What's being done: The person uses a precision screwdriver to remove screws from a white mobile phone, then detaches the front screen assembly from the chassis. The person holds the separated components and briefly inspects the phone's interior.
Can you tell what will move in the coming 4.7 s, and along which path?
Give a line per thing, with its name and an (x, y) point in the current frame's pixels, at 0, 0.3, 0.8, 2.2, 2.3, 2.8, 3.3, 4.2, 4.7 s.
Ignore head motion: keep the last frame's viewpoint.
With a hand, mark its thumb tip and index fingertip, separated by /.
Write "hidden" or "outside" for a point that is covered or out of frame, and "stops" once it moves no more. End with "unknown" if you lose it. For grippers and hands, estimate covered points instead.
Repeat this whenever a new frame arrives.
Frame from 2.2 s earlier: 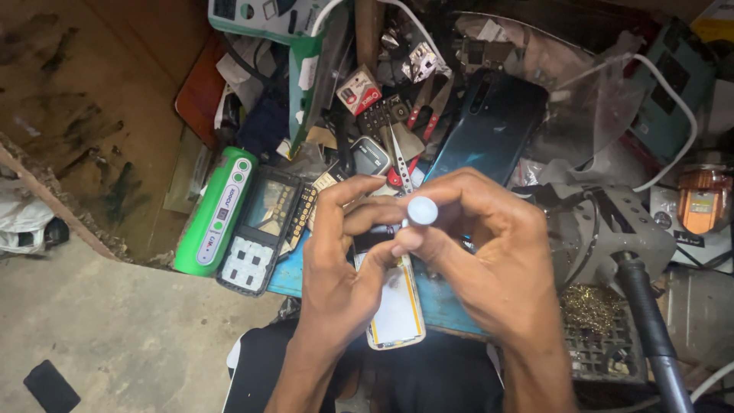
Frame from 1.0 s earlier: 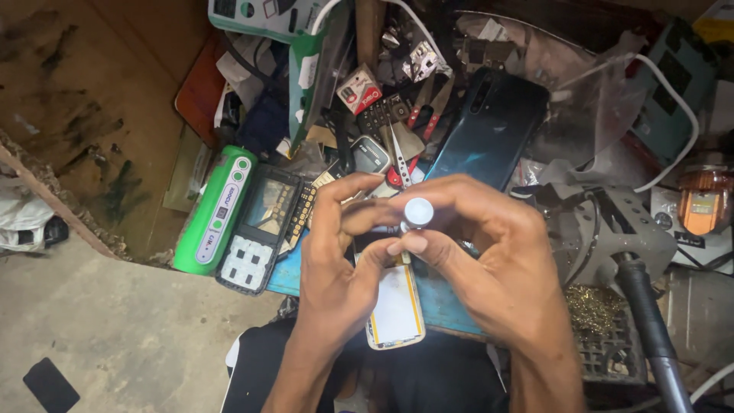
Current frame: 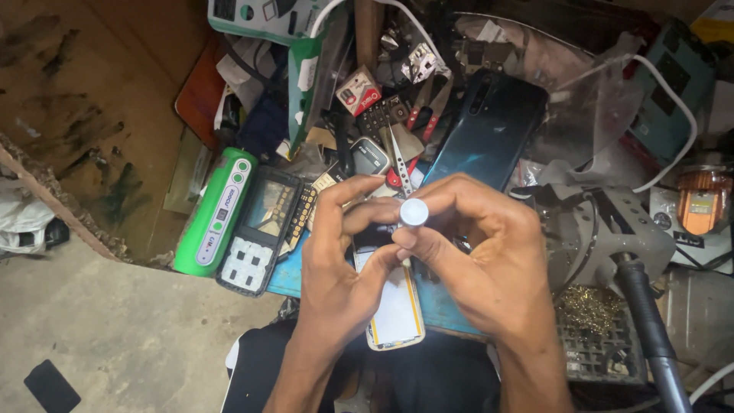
silver precision screwdriver: (413, 216) (420, 218) (412, 213) (405, 214) (406, 212) (418, 203) (422, 200) (406, 200) (410, 204)
left hand: (402, 244)/(374, 180) (401, 245)/(384, 184) (361, 214)/(346, 188) (402, 242)/(372, 195) (397, 244)/(377, 196) (409, 245)/(372, 188) (408, 243)/(372, 185) (404, 241)/(380, 198) (399, 242)/(378, 201)

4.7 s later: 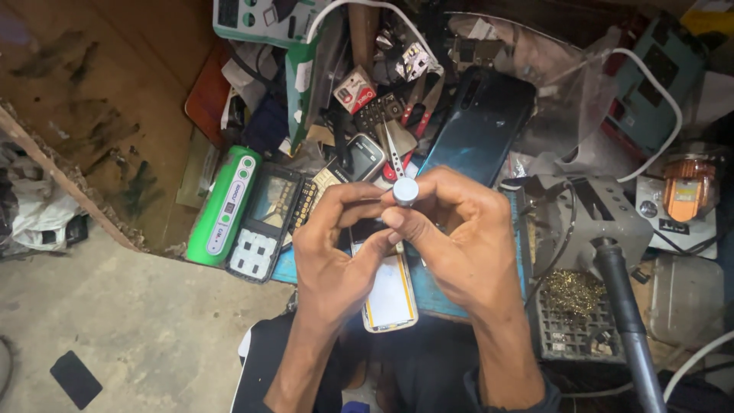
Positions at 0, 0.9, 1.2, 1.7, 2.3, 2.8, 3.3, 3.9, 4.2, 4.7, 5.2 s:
silver precision screwdriver: (405, 194) (412, 188) (416, 182) (412, 193) (404, 192) (402, 196) (402, 194) (399, 196) (403, 193) (422, 192) (405, 191)
left hand: (395, 230)/(376, 192) (399, 230)/(388, 202) (399, 227)/(391, 199) (398, 231)/(387, 198) (395, 227)/(389, 209) (397, 226)/(386, 206) (396, 228)/(384, 209) (393, 227)/(387, 207) (391, 224)/(392, 207) (398, 231)/(399, 209) (399, 225)/(390, 207)
right hand: (389, 213)/(395, 201) (395, 208)/(403, 199) (399, 203)/(405, 195) (392, 212)/(403, 203) (398, 215)/(395, 186) (386, 215)/(393, 205) (394, 209)/(390, 200) (387, 212)/(398, 208) (388, 210)/(396, 207) (394, 212)/(417, 202) (398, 207)/(391, 191)

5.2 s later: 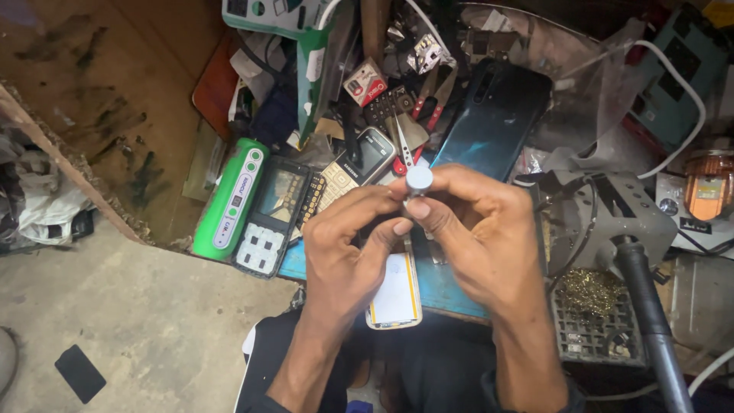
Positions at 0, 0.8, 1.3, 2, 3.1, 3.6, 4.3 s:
silver precision screwdriver: (417, 182) (410, 183) (420, 182) (465, 180) (404, 200) (401, 198) (379, 195)
left hand: (410, 218)/(402, 199) (409, 217)/(403, 199) (404, 219)/(401, 195) (366, 199)/(383, 190) (351, 258)/(345, 232) stops
right hand: (410, 199)/(403, 183) (404, 201)/(405, 190) (398, 205)/(420, 197) (458, 165)/(455, 169) (385, 206)/(376, 202) (381, 206)/(375, 204) (356, 215)/(357, 205)

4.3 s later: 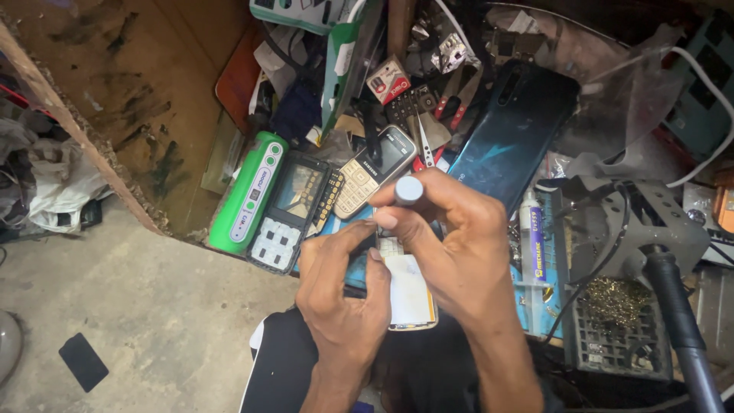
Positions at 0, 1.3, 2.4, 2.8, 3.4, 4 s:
silver precision screwdriver: (406, 193) (391, 202) (392, 200) (393, 203) (392, 205) (380, 209)
left hand: (372, 255)/(368, 227) (379, 231)/(365, 207) (379, 227)/(370, 212) (386, 234)/(372, 213) (385, 231)/(376, 214) (378, 230)/(373, 211)
right hand: (382, 211)/(382, 202) (355, 218)/(387, 202) (391, 223)/(380, 200) (381, 217)/(381, 204) (388, 217)/(375, 200) (383, 230)/(377, 204)

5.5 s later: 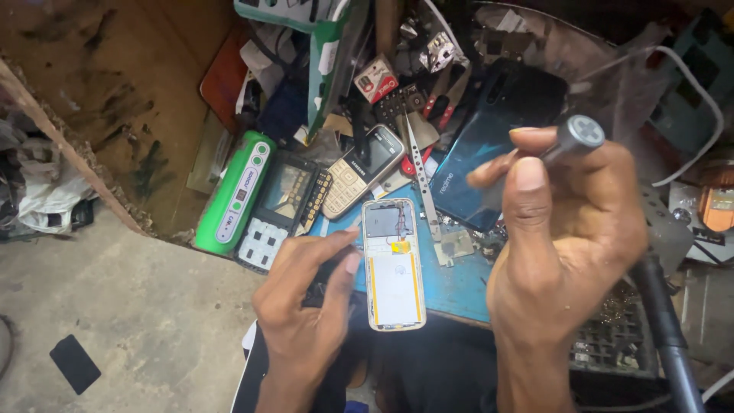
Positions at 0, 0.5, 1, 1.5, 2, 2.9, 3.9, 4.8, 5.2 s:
silver precision screwdriver: (553, 155) (548, 155) (546, 155) (541, 157) (542, 154) (543, 155) (542, 151) (474, 170) (449, 174)
left hand: (352, 257)/(346, 233) (392, 326)/(377, 234) (393, 338)/(378, 238) (399, 339)/(381, 246) (394, 330)/(376, 249) (379, 225)/(376, 211) (384, 202)/(379, 177) (369, 229)/(357, 210) (371, 228)/(359, 209)
right hand: (523, 153)/(522, 154) (524, 162)/(518, 157) (520, 159)/(512, 155) (518, 161)/(509, 155) (518, 160)/(508, 156) (521, 163)/(512, 158) (517, 161)/(509, 156) (456, 163)/(462, 154) (434, 170)/(440, 158)

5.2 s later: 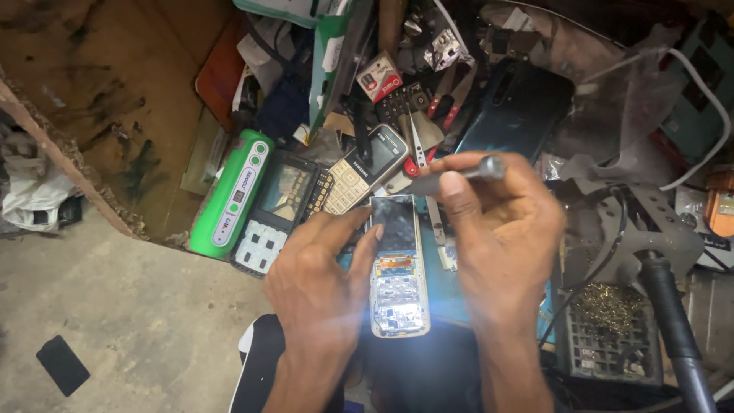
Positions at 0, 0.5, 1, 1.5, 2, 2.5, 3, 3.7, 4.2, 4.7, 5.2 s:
silver precision screwdriver: (456, 178) (511, 173) (429, 197) (376, 207) (350, 200) (342, 199) (399, 207) (483, 183) (477, 212) (475, 284) (471, 302)
left hand: (374, 231)/(361, 211) (368, 223)/(357, 212) (398, 229)/(387, 209) (346, 219)/(354, 226) (310, 218)/(325, 228) (296, 218)/(315, 225) (354, 223)/(369, 227) (360, 260)/(336, 226) (365, 286)/(355, 264) (376, 295)/(369, 264) (378, 305)/(373, 270)
right hand: (442, 173)/(447, 160) (504, 161)/(506, 149) (458, 186)/(442, 165) (457, 187)/(447, 176) (419, 205)/(416, 174) (414, 207)/(415, 181) (441, 196)/(435, 155) (510, 163)/(520, 134) (436, 197)/(447, 173) (444, 275)/(456, 269) (432, 296)/(426, 291)

